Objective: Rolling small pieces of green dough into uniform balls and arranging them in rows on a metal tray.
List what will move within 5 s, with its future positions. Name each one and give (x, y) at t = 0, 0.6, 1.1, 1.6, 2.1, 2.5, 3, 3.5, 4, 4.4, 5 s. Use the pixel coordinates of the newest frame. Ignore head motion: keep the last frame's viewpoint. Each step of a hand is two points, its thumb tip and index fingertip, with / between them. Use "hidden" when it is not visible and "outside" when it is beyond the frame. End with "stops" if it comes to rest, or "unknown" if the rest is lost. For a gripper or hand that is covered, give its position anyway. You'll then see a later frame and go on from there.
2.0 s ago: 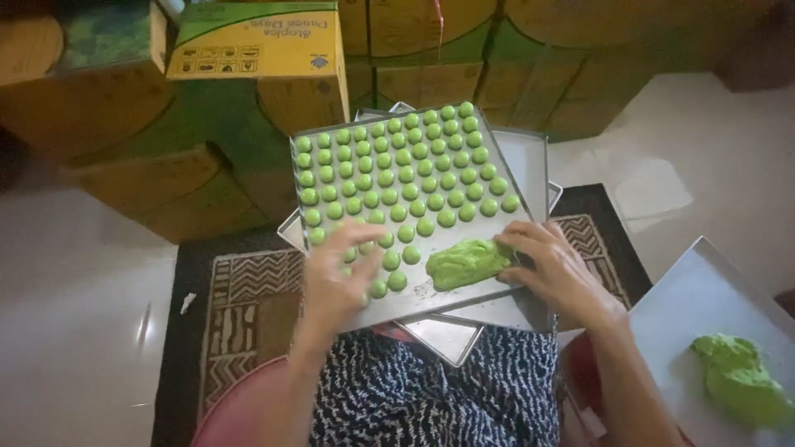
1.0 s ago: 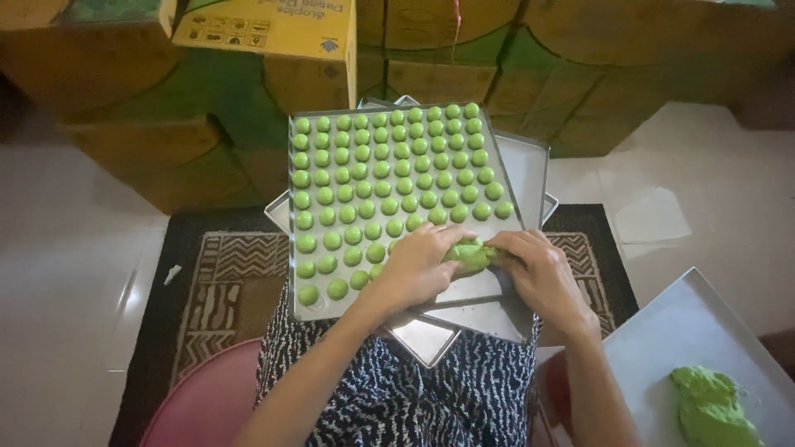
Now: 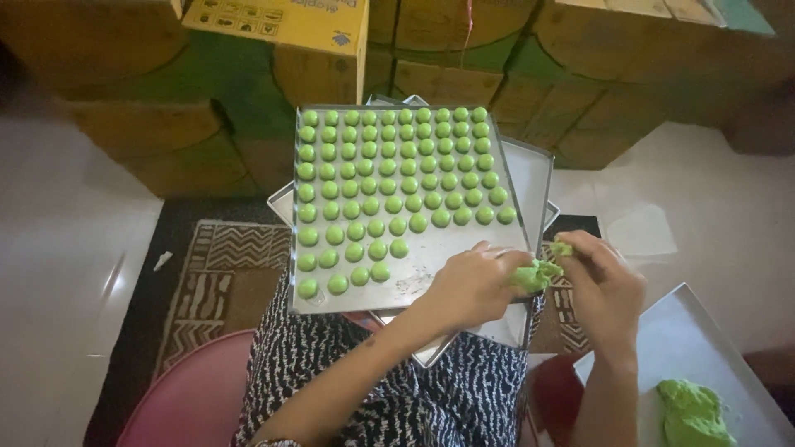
large lump of green dough: (524, 277) (510, 285) (510, 285) (510, 285) (510, 285) (510, 285) (510, 284) (525, 283) (507, 287) (501, 285) (536, 287)
small green dough ball: (562, 248) (490, 245) (468, 246) (463, 253) (466, 257) (457, 254) (457, 261) (457, 261) (457, 260) (443, 258) (439, 260)
left hand: (516, 292)/(529, 260) (486, 256)/(482, 230) (459, 242)/(474, 236) (460, 246)/(475, 241) (459, 254)/(465, 245) (454, 247)/(469, 237) (458, 254)/(461, 255) (470, 265)/(477, 251) (459, 256)/(472, 250) (443, 246)/(457, 251) (431, 238)/(461, 238)
right hand: (562, 257)/(563, 237) (490, 254)/(498, 238) (460, 259)/(475, 238) (458, 262)/(464, 242) (451, 262)/(456, 247) (521, 261)/(526, 242) (511, 276)/(517, 254) (475, 265)/(471, 261) (499, 281)/(504, 271) (499, 282)/(503, 282) (442, 251)/(445, 245)

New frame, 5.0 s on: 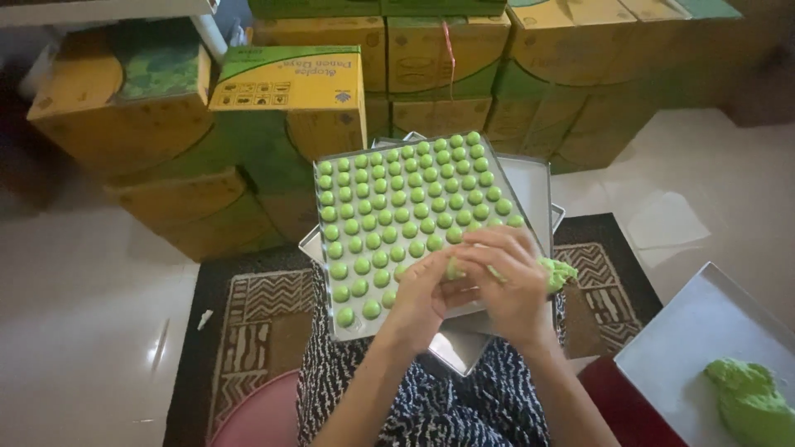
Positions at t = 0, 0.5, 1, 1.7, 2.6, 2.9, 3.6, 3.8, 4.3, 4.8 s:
small green dough ball: (455, 268) (459, 264) hidden hidden (448, 275) (447, 277) (450, 284) (450, 282) (452, 279) (453, 276)
left hand: (444, 250)/(472, 247) (431, 231)/(483, 230) (401, 220)/(459, 201) (394, 217)/(450, 197) (397, 220)/(461, 202) (404, 225)/(466, 205) (401, 221)/(461, 205) (402, 225)/(467, 209) (407, 222)/(461, 210) (417, 233)/(475, 215)
right hand: (455, 259)/(457, 253) (451, 273)/(454, 254) (457, 325)/(448, 278) (436, 329)/(435, 290) (451, 298)/(450, 264) (448, 299)/(447, 264) (462, 300)/(452, 281) (441, 324)/(432, 267) (451, 340)/(431, 305) (456, 290)/(448, 258)

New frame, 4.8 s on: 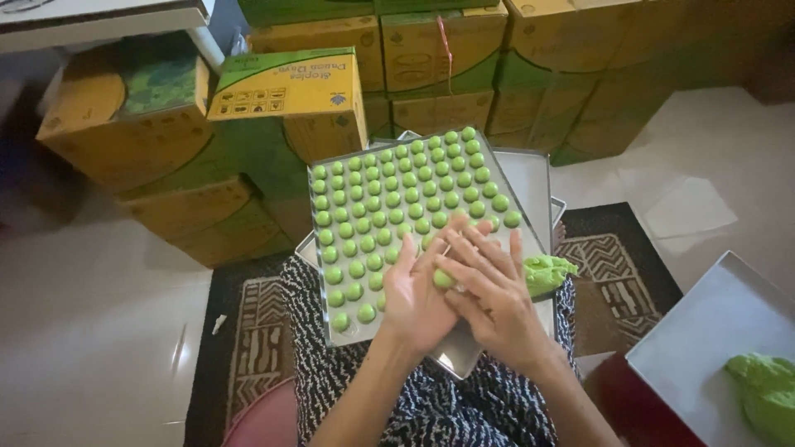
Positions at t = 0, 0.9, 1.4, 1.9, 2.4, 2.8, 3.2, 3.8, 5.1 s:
small green dough ball: (443, 277) (460, 278) (448, 288) (436, 298) (424, 308) (426, 295) (448, 284) (446, 286) (423, 271)
left hand: (406, 234)/(465, 213) (451, 268)/(463, 285) (378, 247)/(433, 227) (369, 246)/(421, 223) (379, 250)/(433, 231) (382, 246)/(437, 225) (438, 271)/(467, 254) (434, 281)/(470, 282) (441, 353)/(463, 358)
right hand: (446, 292)/(435, 259) (443, 298)/(453, 260) (402, 364)/(394, 306) (426, 372)/(398, 334) (418, 333)/(416, 310) (427, 316)/(421, 277) (445, 295)/(450, 270) (436, 299)/(444, 260) (420, 275)/(412, 258)

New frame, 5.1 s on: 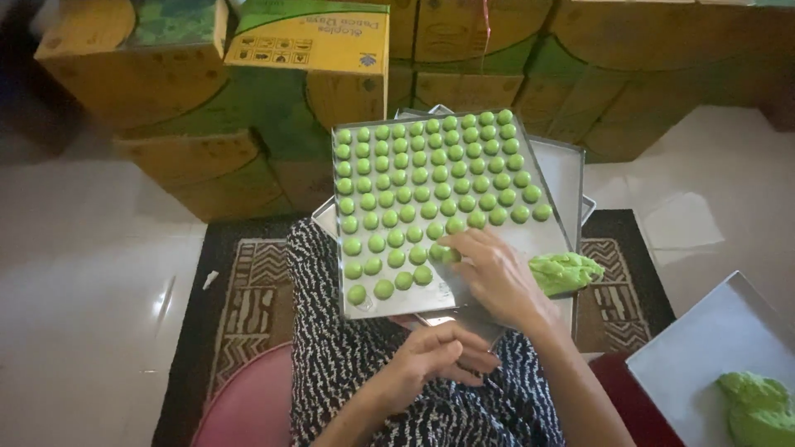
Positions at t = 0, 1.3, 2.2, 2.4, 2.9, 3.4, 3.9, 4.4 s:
right hand: (447, 261)/(438, 242) (446, 276)/(416, 272) (377, 292)/(370, 277) (372, 303)/(359, 282) (380, 295)/(371, 288) (370, 292)/(358, 280) (430, 276)/(409, 270) (405, 296)/(394, 281)

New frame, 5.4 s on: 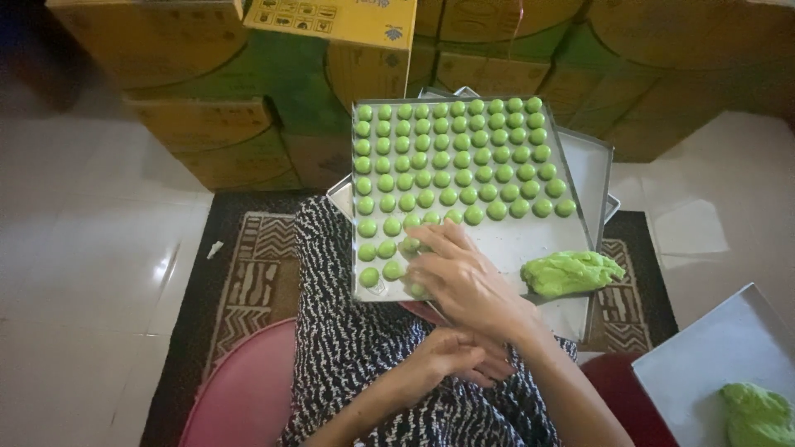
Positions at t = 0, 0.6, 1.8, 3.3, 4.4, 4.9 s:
large lump of green dough: (570, 272) (570, 272) (570, 272) (570, 272) (570, 272) (552, 277)
right hand: (414, 274)/(415, 287) (395, 281)/(394, 271) (437, 298)/(437, 282) (467, 288)/(461, 282) (464, 284)/(464, 292) (535, 266)/(534, 248)

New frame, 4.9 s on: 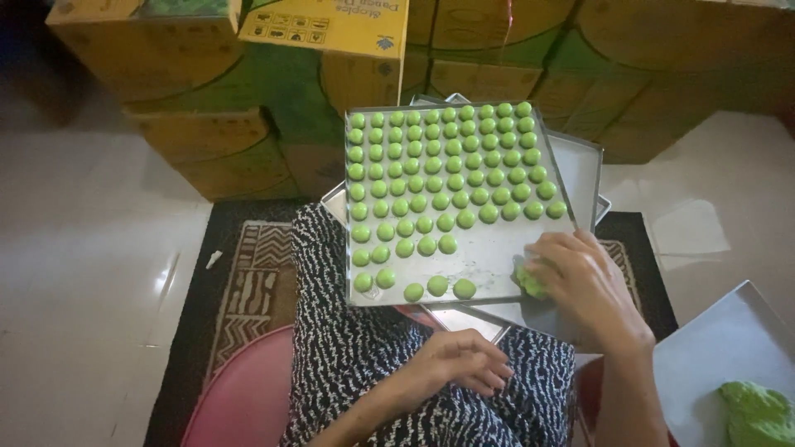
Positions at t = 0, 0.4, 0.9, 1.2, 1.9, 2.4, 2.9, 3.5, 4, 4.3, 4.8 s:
large lump of green dough: (547, 277) (543, 276) (549, 285) (557, 287) (558, 287) (566, 290) (571, 297) stops
small piece of green dough: hidden hidden hidden hidden hidden hidden (573, 249) (543, 246) (528, 252) (530, 262) (545, 265)
left hand: (492, 357)/(504, 364) (507, 332)/(518, 296) (539, 311)/(540, 266) (548, 314)/(541, 261) (548, 312)/(551, 268) (545, 308)/(548, 273) (550, 271)/(543, 247) (538, 258)/(543, 243) (518, 237)/(548, 243) (530, 251)/(534, 241) (534, 252)/(545, 249)
right hand: (530, 267)/(529, 250) (533, 280)/(529, 259) (534, 278)/(523, 255) (533, 278)/(539, 275) (550, 266)/(537, 264) (554, 263)/(542, 257) (573, 255)/(571, 240) (543, 264)/(530, 243) (540, 264)/(535, 248) (522, 280)/(530, 235) (539, 273)/(544, 243)

